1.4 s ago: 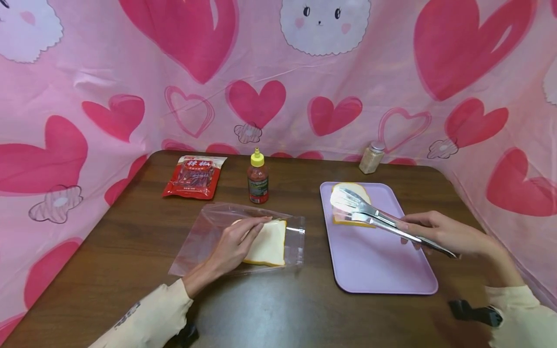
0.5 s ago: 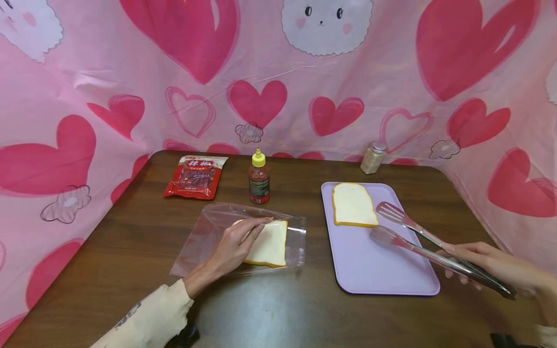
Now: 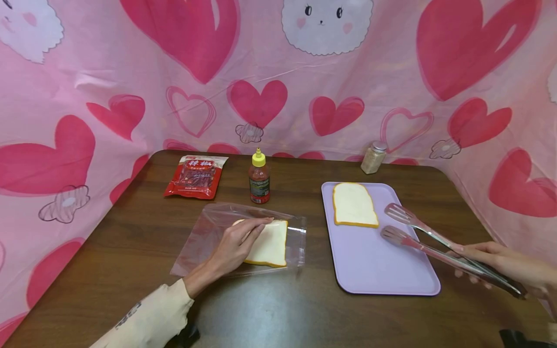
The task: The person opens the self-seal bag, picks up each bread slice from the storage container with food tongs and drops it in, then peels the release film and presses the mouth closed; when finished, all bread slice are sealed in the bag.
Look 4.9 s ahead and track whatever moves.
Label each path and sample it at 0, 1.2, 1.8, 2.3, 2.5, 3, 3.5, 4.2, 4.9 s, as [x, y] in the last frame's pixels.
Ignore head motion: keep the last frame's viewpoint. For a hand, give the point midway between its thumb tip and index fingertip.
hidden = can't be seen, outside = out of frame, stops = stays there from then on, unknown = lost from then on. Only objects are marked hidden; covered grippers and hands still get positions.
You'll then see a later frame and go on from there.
metal food tongs: [446, 250] [418, 238] [410, 239] [412, 239] [413, 239] [417, 242] [420, 243] [417, 256] [401, 265]
white bread slice: [355, 205] [352, 205] [351, 205] [351, 205] [351, 206] [352, 208] [349, 211] [334, 230] [317, 262]
right hand: [459, 262] [429, 249] [419, 246] [419, 248] [421, 248] [425, 250] [430, 251] [430, 263] [413, 272]

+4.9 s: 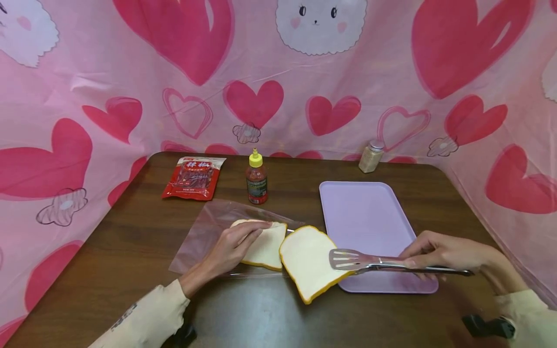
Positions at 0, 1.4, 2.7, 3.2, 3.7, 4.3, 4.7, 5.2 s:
metal food tongs: [397, 264] [386, 249] [386, 258] [391, 257] [385, 250] [388, 249] [393, 247] [383, 247]
white bread slice: [313, 261] [306, 255] [304, 251] [308, 258] [304, 252] [307, 251] [312, 250] [303, 250]
right hand: [409, 270] [398, 255] [392, 268] [399, 264] [393, 256] [398, 254] [403, 252] [391, 252]

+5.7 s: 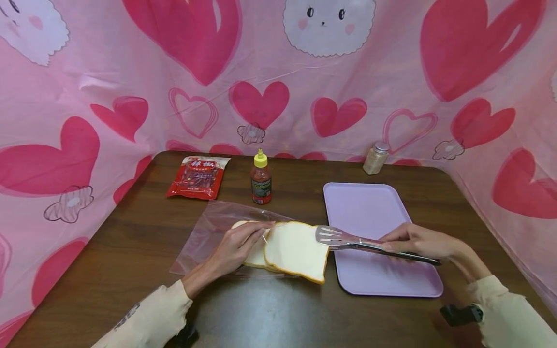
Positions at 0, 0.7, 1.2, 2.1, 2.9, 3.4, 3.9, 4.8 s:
metal food tongs: [374, 246] [375, 246] [376, 243] [364, 242] [356, 242] [352, 240] stops
white bread slice: [298, 250] [298, 251] [298, 248] [289, 245] [284, 246] [280, 245] [277, 246] [275, 243]
right hand: [384, 253] [386, 253] [386, 252] [373, 248] [365, 249] [362, 249] [356, 245] [355, 246]

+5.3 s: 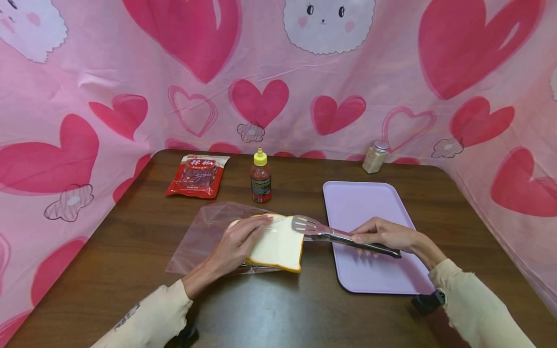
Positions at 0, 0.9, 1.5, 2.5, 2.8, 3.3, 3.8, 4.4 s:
metal food tongs: [345, 238] [343, 237] [343, 237] [336, 236] [335, 236] [339, 243] [335, 242] [332, 239]
white bread slice: [274, 243] [273, 243] [272, 243] [268, 243] [267, 243] [268, 250] [265, 248] [262, 243]
right hand: [353, 247] [350, 241] [350, 243] [343, 242] [343, 243] [347, 250] [345, 251] [340, 248]

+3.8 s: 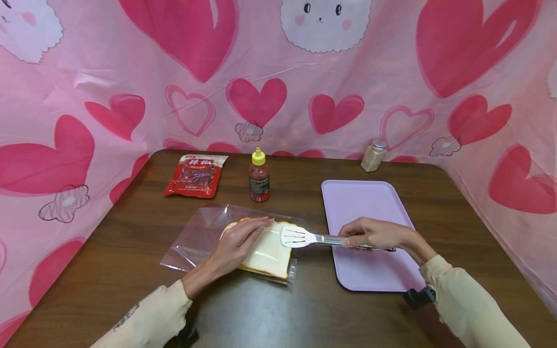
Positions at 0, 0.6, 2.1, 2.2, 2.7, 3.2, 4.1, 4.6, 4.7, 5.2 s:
metal food tongs: [334, 241] [330, 238] [327, 237] [326, 237] [324, 236] [323, 235] [335, 228] [341, 227] [342, 227] [348, 227]
right hand: [344, 250] [339, 247] [336, 245] [335, 245] [334, 243] [333, 243] [346, 234] [351, 232] [351, 231] [357, 231]

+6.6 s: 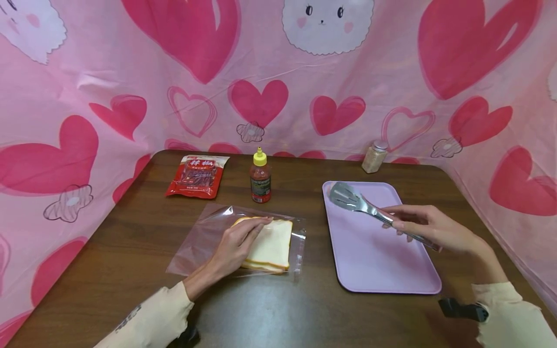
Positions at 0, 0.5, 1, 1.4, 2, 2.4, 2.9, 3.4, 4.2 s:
metal food tongs: [381, 216] [441, 212] [454, 235] [455, 243] [453, 248] [456, 252] stops
left hand: [265, 227] [265, 227] [266, 228] [266, 228] [265, 228] [265, 228] [267, 228] [269, 229] [281, 217]
right hand: [391, 220] [454, 225] [470, 245] [470, 250] [469, 255] [470, 243] [353, 259] [285, 287] [275, 276]

